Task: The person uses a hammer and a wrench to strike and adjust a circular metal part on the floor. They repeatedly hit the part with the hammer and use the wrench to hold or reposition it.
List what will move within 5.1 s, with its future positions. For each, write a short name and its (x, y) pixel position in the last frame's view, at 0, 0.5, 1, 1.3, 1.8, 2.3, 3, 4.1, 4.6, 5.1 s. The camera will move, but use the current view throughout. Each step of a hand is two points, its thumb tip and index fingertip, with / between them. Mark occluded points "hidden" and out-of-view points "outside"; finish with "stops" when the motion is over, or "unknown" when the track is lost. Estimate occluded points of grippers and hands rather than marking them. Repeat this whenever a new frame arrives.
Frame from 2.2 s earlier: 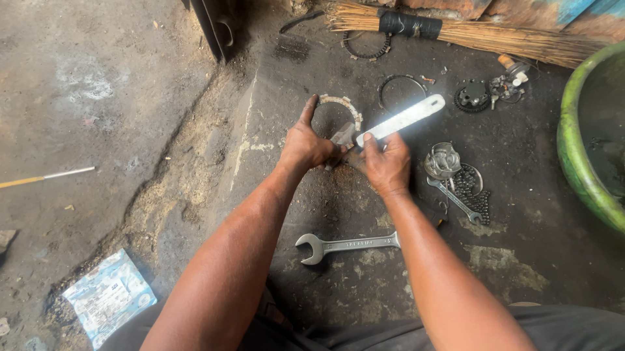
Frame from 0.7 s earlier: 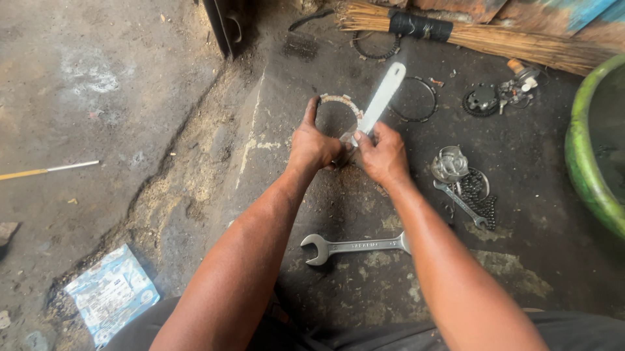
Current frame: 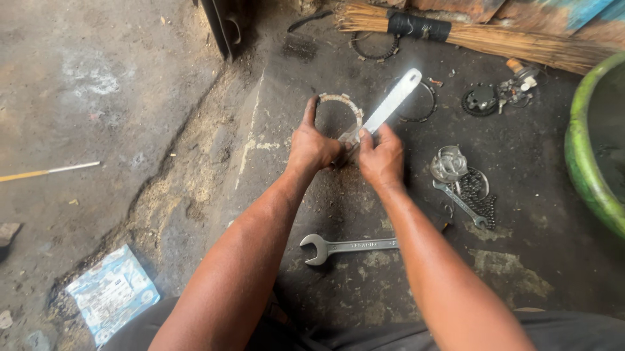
flat silver saw blade: (392, 102) (396, 109) (394, 107) (384, 107) (386, 107) (372, 105) (426, 127) (394, 130) (396, 131) (408, 125)
pale notched clutch ring: (338, 117) (339, 118) (338, 118) (337, 118) (331, 118) (331, 117) (336, 118) (321, 127) stops
left hand: (349, 148)/(311, 95) (354, 144)/(309, 94) (350, 147)/(308, 95) (350, 147)/(307, 97) (329, 145)/(307, 136) (334, 145)/(314, 136) (342, 144)/(326, 135) (344, 150)/(290, 113) (352, 147)/(350, 125) (348, 154)/(354, 128)
right hand: (361, 129)/(363, 129) (362, 131)/(364, 130) (360, 131)/(360, 131) (359, 132)/(361, 142) (357, 131)/(358, 132) (356, 135)/(361, 139) (409, 163)/(408, 161) (362, 135)/(362, 130) (364, 135)/(362, 132) (377, 129)/(372, 129)

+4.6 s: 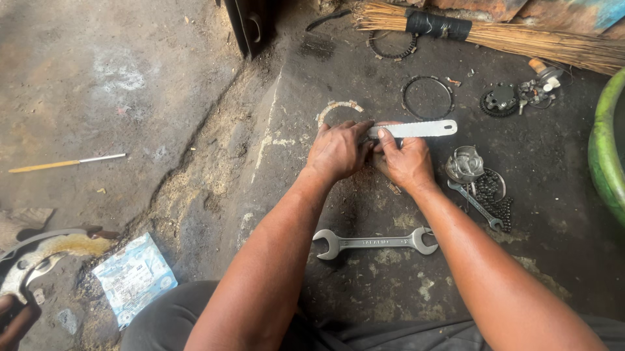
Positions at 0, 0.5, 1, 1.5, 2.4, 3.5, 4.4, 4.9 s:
flat silver saw blade: (413, 130) (426, 124) (423, 135) (416, 133) (417, 128) (412, 135) stops
left hand: (368, 145)/(367, 123) (364, 152)/(370, 127) (368, 157)/(367, 127) (363, 153)/(366, 130) (362, 152)/(371, 111) (367, 151)/(370, 125) (363, 154)/(369, 141) (365, 156)/(369, 123)
right hand: (380, 133)/(378, 131) (393, 127)/(388, 128) (385, 133)/(383, 132) (381, 132)/(380, 132) (379, 130)/(377, 128) (376, 134)/(374, 133) (371, 141)/(371, 145) (373, 133)/(374, 135)

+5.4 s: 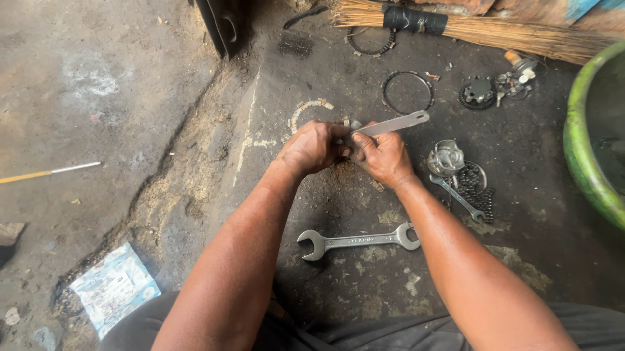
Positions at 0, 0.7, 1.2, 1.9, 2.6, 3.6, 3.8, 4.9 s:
flat silver saw blade: (391, 125) (390, 131) (388, 135) (386, 136) hidden (404, 114) (396, 116) (388, 125)
left hand: (348, 154)/(353, 129) (347, 151)/(349, 131) (348, 151)/(356, 127) (346, 151)/(353, 132) (342, 151)/(347, 139) (341, 155)/(341, 134) (342, 158)/(343, 122) (346, 164)/(342, 131)
right hand: (354, 133)/(356, 142) (356, 134)/(356, 139) (353, 135)/(354, 142) (353, 139)/(356, 144) (352, 142)/(354, 151) (368, 133)/(365, 122) (365, 126)/(359, 125) (355, 133)/(356, 130)

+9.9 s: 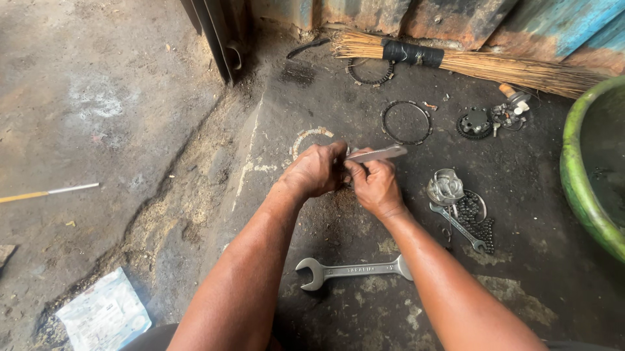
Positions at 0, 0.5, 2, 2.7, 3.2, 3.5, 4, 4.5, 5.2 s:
flat silver saw blade: (376, 155) (380, 155) (405, 160) (386, 157) (411, 141) (388, 146) (389, 140) (383, 141) (380, 141)
pale notched clutch ring: (314, 149) (314, 149) (324, 156) (329, 170) (328, 172) (334, 179) (341, 181) (338, 185) (335, 187)
small dark metal shaft: (342, 164) (344, 166) hidden hidden (309, 190) hidden hidden hidden hidden
left hand: (347, 176)/(338, 162) (348, 176)/(339, 155) (316, 173)/(306, 163) (338, 188)/(302, 182) (311, 169)/(299, 176) (321, 189)/(303, 195) (360, 217)/(328, 152) (351, 217)/(327, 155) (343, 224)/(328, 158)
right hand: (347, 161)/(348, 161) (351, 157)/(349, 157) (386, 149)/(382, 142) (376, 148)/(364, 165) (397, 138)/(388, 138) (371, 149)/(374, 153) (372, 144)/(374, 147) (371, 145)/(374, 147) (364, 148)/(371, 153)

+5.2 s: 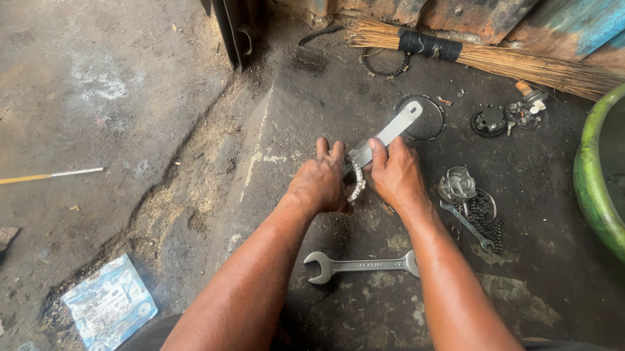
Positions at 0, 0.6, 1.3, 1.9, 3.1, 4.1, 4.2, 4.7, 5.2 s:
flat silver saw blade: (389, 133) (385, 135) (399, 129) (394, 134) (391, 136) (384, 155) (380, 167) (396, 162) hidden
pale notched clutch ring: (342, 177) (345, 178) (345, 179) (345, 177) (345, 176) (339, 171) (339, 170) (342, 168) (350, 161)
left hand: (348, 215)/(335, 147) (355, 212)/(338, 146) (355, 213)/(340, 148) (354, 215)/(344, 147) (355, 215)/(346, 150) (333, 205)/(342, 138) (330, 200)/(347, 137) (353, 208)/(341, 142) (349, 205)/(328, 128)
right hand: (372, 139)/(379, 145) (371, 140)/(380, 147) (386, 139)/(385, 140) (381, 132)/(389, 143) (377, 138)/(386, 147) (394, 157)/(379, 139) (406, 169)/(387, 149) (393, 163)/(388, 156) (359, 167)/(362, 152)

